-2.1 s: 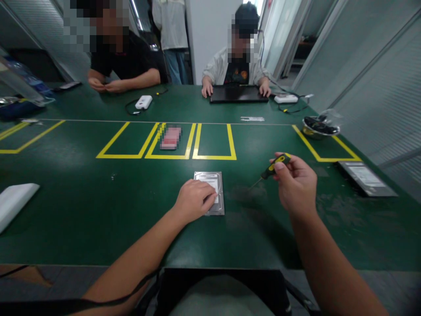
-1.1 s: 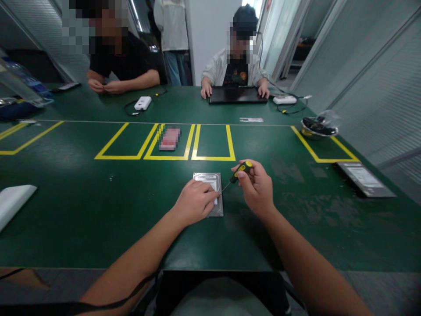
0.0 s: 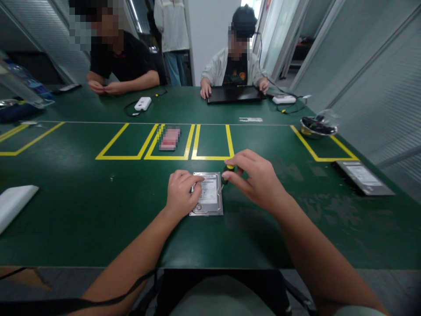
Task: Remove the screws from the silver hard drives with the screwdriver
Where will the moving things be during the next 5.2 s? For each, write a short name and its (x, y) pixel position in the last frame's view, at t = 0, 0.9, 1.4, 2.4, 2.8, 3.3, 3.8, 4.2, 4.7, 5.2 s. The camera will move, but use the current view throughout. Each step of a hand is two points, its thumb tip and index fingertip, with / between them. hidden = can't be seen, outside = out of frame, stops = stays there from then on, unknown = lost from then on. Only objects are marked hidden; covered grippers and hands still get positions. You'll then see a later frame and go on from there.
left hand: (199, 183)/(203, 181) (191, 175)/(190, 177) stops
right hand: (225, 175)/(225, 168) (231, 169)/(224, 166) (225, 171)/(222, 169) (229, 171)/(221, 168) (227, 171)/(224, 168) (231, 169)/(225, 165) (226, 169)/(224, 169) (227, 169)/(221, 167) (223, 170)/(220, 167) (224, 168)/(217, 163)

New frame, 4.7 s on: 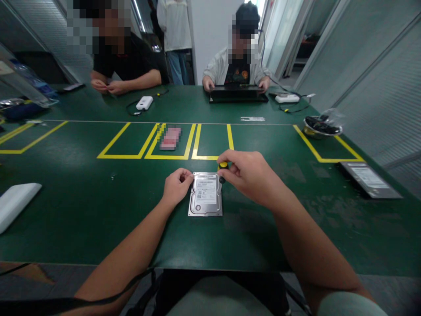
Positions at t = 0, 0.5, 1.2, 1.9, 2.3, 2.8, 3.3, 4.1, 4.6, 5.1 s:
left hand: (192, 176)/(191, 178) (192, 176)/(191, 178) (192, 176)/(191, 178) (192, 176)/(191, 178) (192, 175)/(191, 178) (192, 176)/(191, 178) (192, 176)/(191, 178) (193, 176)/(191, 179) (192, 176)/(191, 179) (204, 183)/(203, 182)

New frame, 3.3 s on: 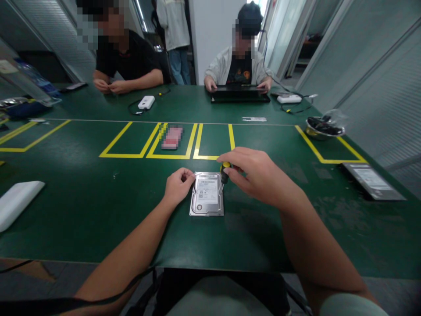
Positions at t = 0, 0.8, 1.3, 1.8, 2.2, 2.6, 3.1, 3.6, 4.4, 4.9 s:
left hand: (193, 176)/(192, 178) (194, 176)/(192, 178) (194, 176)/(193, 178) (205, 183)/(204, 182) (219, 194)/(221, 185) (220, 194)/(222, 191) (219, 194)/(221, 191) stops

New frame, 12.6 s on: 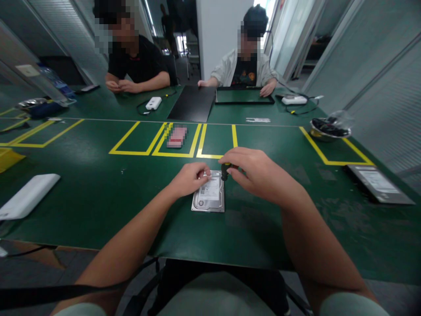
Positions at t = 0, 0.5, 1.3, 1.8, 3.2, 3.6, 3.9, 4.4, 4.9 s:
black and yellow screwdriver: (224, 174) (226, 173) (243, 165) (263, 170) (268, 182) stops
left hand: (209, 177)/(208, 178) (189, 173)/(188, 175) (190, 174)/(189, 176) (190, 175)/(189, 176) (190, 175)/(189, 176) (190, 176)/(189, 177) (184, 175)/(183, 176) (145, 180)/(143, 179) (123, 178)/(118, 178)
right hand: (230, 169)/(221, 169) (229, 167)/(226, 165) (247, 164)/(244, 160) (265, 175)/(270, 176) (208, 215)/(208, 193) (209, 216)/(209, 198) stops

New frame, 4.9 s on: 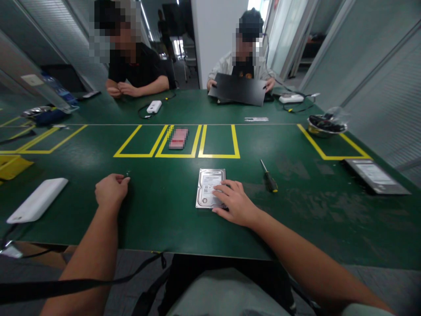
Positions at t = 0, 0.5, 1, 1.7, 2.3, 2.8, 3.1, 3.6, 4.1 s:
left hand: (129, 180)/(124, 180) (133, 174)/(128, 176) (134, 173)/(130, 177) (170, 171)/(169, 180) (190, 188)/(189, 190) (193, 193)/(195, 194) (193, 195)/(194, 195) (197, 197)/(198, 198) (197, 201)/(199, 203)

